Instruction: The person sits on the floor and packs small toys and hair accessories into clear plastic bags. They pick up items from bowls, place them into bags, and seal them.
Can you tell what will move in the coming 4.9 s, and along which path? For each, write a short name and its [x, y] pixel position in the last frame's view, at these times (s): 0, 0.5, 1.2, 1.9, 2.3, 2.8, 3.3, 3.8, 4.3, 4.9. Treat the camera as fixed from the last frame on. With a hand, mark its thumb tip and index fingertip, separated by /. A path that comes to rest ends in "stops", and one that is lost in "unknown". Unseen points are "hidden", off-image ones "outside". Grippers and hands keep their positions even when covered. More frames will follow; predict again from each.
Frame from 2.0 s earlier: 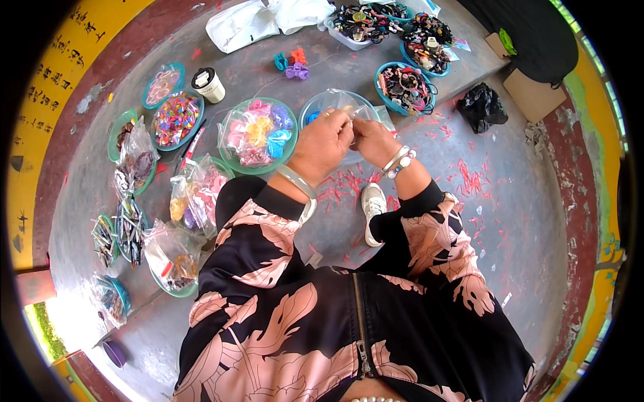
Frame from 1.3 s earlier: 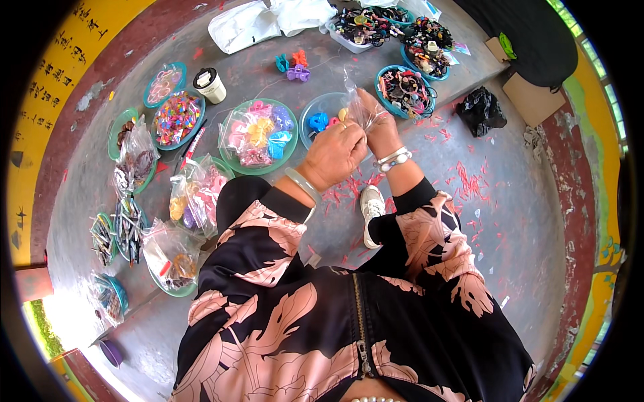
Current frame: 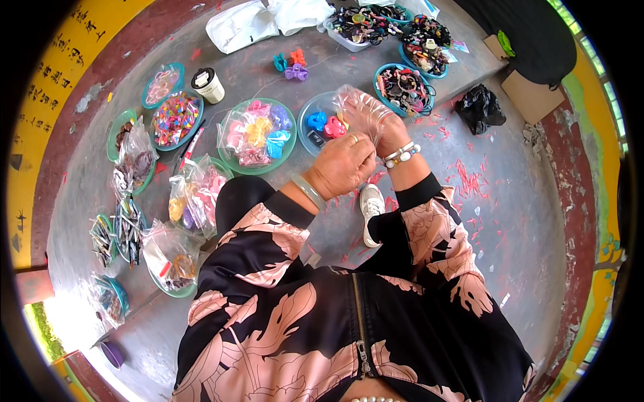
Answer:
clear plastic zip bag: [362, 112] [370, 111] [362, 111] [352, 115] [350, 124] [327, 113] [319, 111] [335, 109] [336, 132] [336, 131]
left hand: [371, 157]/[370, 151] [372, 157]/[372, 152] [313, 93]/[316, 97] [310, 90]/[310, 93] [310, 89]/[313, 95] [278, 81]/[283, 90] [271, 84]/[279, 93] [279, 84]/[280, 90] [334, 124]/[328, 118] [327, 111]/[324, 102]
right hand: [358, 107]/[347, 90] [355, 117]/[346, 105] [371, 104]/[345, 95] [360, 109]/[335, 93] [357, 110]/[327, 103] [350, 131]/[329, 112] [354, 122]/[343, 117] [365, 111]/[359, 105] [347, 139]/[339, 135] [349, 142]/[345, 140]

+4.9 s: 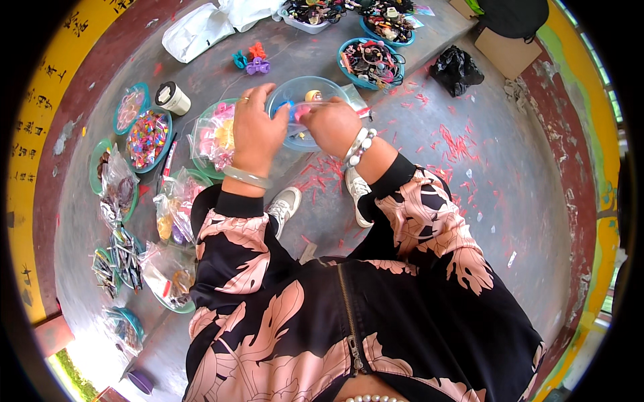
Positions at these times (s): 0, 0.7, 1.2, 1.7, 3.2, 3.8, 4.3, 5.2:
clear plastic zip bag: [299, 119] [328, 108] [324, 107] [281, 70] [274, 39] [270, 69] [257, 83] [257, 92]
left hand: [284, 101]/[279, 92] [357, 157]/[352, 150] [372, 168]/[375, 160] [360, 153]/[358, 151] [365, 157]/[389, 133] [385, 173]/[394, 148] [373, 167]/[384, 146] [352, 161]/[352, 149]
right hand: [315, 127]/[312, 126] [330, 120]/[331, 120] [327, 111]/[328, 112] [320, 71]/[319, 68] [360, 62]/[347, 58] [341, 70]/[330, 67] [322, 80]/[312, 81] [318, 85]/[309, 86]

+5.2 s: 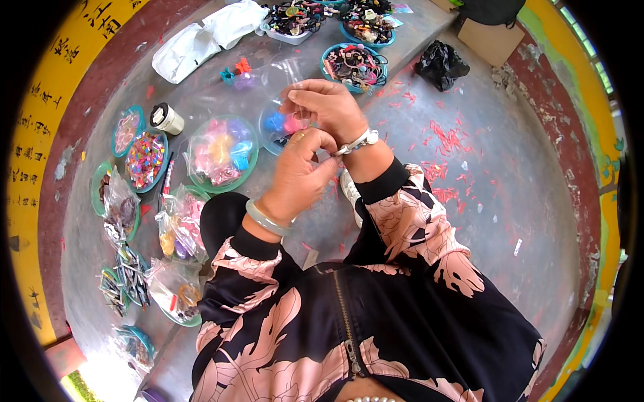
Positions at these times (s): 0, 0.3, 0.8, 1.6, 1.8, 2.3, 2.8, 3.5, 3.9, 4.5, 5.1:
clear plastic zip bag: [240, 106] [247, 120] [285, 100] [263, 82] [256, 86] [255, 117] [278, 133] [274, 178] [303, 176] [308, 182] [308, 160]
left hand: [335, 161]/[332, 149] [341, 154]/[332, 144] [357, 170]/[351, 163] [344, 151]/[342, 141] [352, 154]/[355, 140] [347, 159]/[347, 148] [275, 136]/[267, 124] [265, 168]/[261, 173] [288, 176]/[284, 182] [293, 182]/[291, 185] [298, 156]/[299, 149]
right hand: [295, 93]/[287, 95] [284, 106]/[281, 107] [305, 99]/[305, 98] [320, 81]/[311, 77] [314, 84]/[303, 81] [311, 92]/[303, 87] [293, 151]/[289, 144] [287, 167]/[278, 162] [306, 123]/[305, 116] [298, 128]/[296, 122] [314, 124]/[305, 113]

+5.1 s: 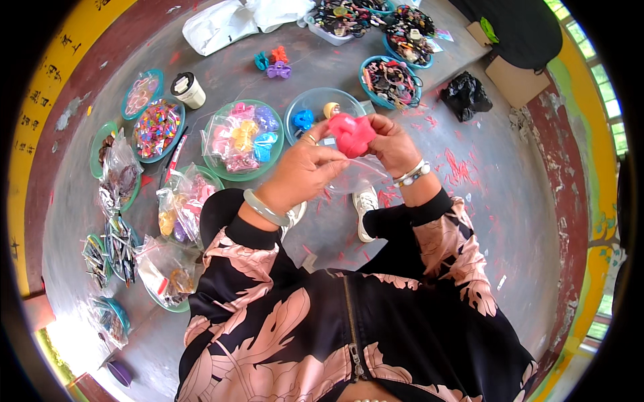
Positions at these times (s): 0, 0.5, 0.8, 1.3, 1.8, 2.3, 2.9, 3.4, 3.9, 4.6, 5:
clear plastic zip bag: [352, 173] [353, 171] [353, 173] [339, 153] [342, 148] [338, 152] [333, 151] [333, 151] [334, 150] [344, 117] [334, 128]
pink hair claw clip: [351, 135] [350, 143] [351, 144] [347, 135] [342, 146] [339, 152] [335, 150] [335, 157] [335, 158] [347, 124] [334, 132]
left hand: [343, 166]/[345, 159] [345, 167]/[346, 161] [345, 166]/[346, 159] [328, 147]/[326, 143] [322, 139]/[322, 137] [317, 145]/[323, 138] [323, 146]/[321, 138] [327, 143]/[326, 142] [328, 142]/[331, 143] [337, 147]/[322, 139] [328, 144]/[321, 144]
right hand: [361, 137]/[353, 123] [364, 151]/[355, 126] [361, 148]/[357, 126] [363, 149]/[361, 112] [360, 156]/[358, 124] [355, 161]/[351, 138] [347, 160]/[344, 141] [340, 167]/[340, 141] [336, 169]/[341, 135] [350, 133]/[356, 130] [340, 146]/[341, 142]

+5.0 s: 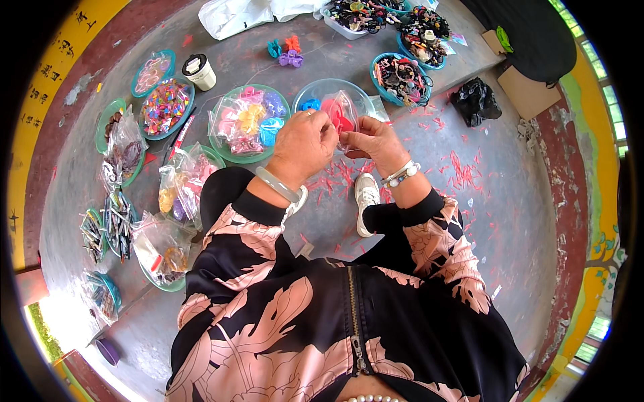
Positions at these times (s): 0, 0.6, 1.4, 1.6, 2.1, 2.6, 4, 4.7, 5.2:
clear plastic zip bag: [340, 115] [335, 117] [344, 94] [344, 96] [328, 95] [338, 110] [356, 118] [347, 104] [358, 87]
pink hair claw clip: [339, 117] [331, 119] [339, 96] [336, 95] [313, 87] [326, 102] [337, 108] [327, 117] [343, 119]
left hand: [333, 130]/[326, 130] [346, 142]/[340, 140] [329, 104]/[336, 100] [336, 110]/[339, 99] [315, 101]/[324, 90] [329, 108]/[336, 101] [318, 105]/[332, 103] [328, 118]/[328, 100] [337, 117]/[336, 98]
right hand: [344, 133]/[346, 130] [347, 134]/[345, 132] [355, 117]/[350, 112] [349, 120]/[346, 118] [369, 106]/[359, 106] [372, 106]/[375, 111] [400, 99]/[394, 100] [408, 92]/[380, 86] [380, 95]/[372, 92]

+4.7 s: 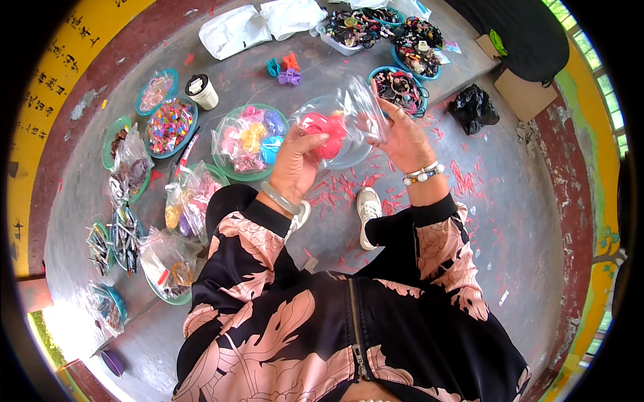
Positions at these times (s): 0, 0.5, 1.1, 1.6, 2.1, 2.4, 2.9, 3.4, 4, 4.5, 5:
clear plastic zip bag: [342, 121] [352, 104] [361, 129] [345, 130] [357, 126] [360, 133] [353, 137] [331, 144] [333, 150] [336, 153] [337, 164]
pink hair claw clip: [324, 134] [339, 135] [358, 156] [339, 159] [349, 146] [357, 161] [361, 145] [326, 152] [331, 156] [340, 160] [338, 171]
left hand: [325, 135]/[324, 117] [333, 134]/[332, 116] [336, 135]/[337, 126] [313, 122]/[314, 123] [354, 148]/[344, 127] [359, 161]/[356, 151] [343, 137]/[341, 123] [321, 129]/[325, 130] [316, 136]/[318, 137] [319, 143]/[317, 132] [328, 153]/[330, 144]
right hand: [400, 106]/[375, 101] [374, 110]/[366, 108] [385, 113]/[381, 114] [372, 114]/[363, 114] [384, 111]/[373, 111] [390, 110]/[378, 107] [380, 118]/[370, 112] [364, 133]/[360, 126] [368, 137]/[365, 129] [366, 139]/[365, 133] [355, 146]/[355, 140]

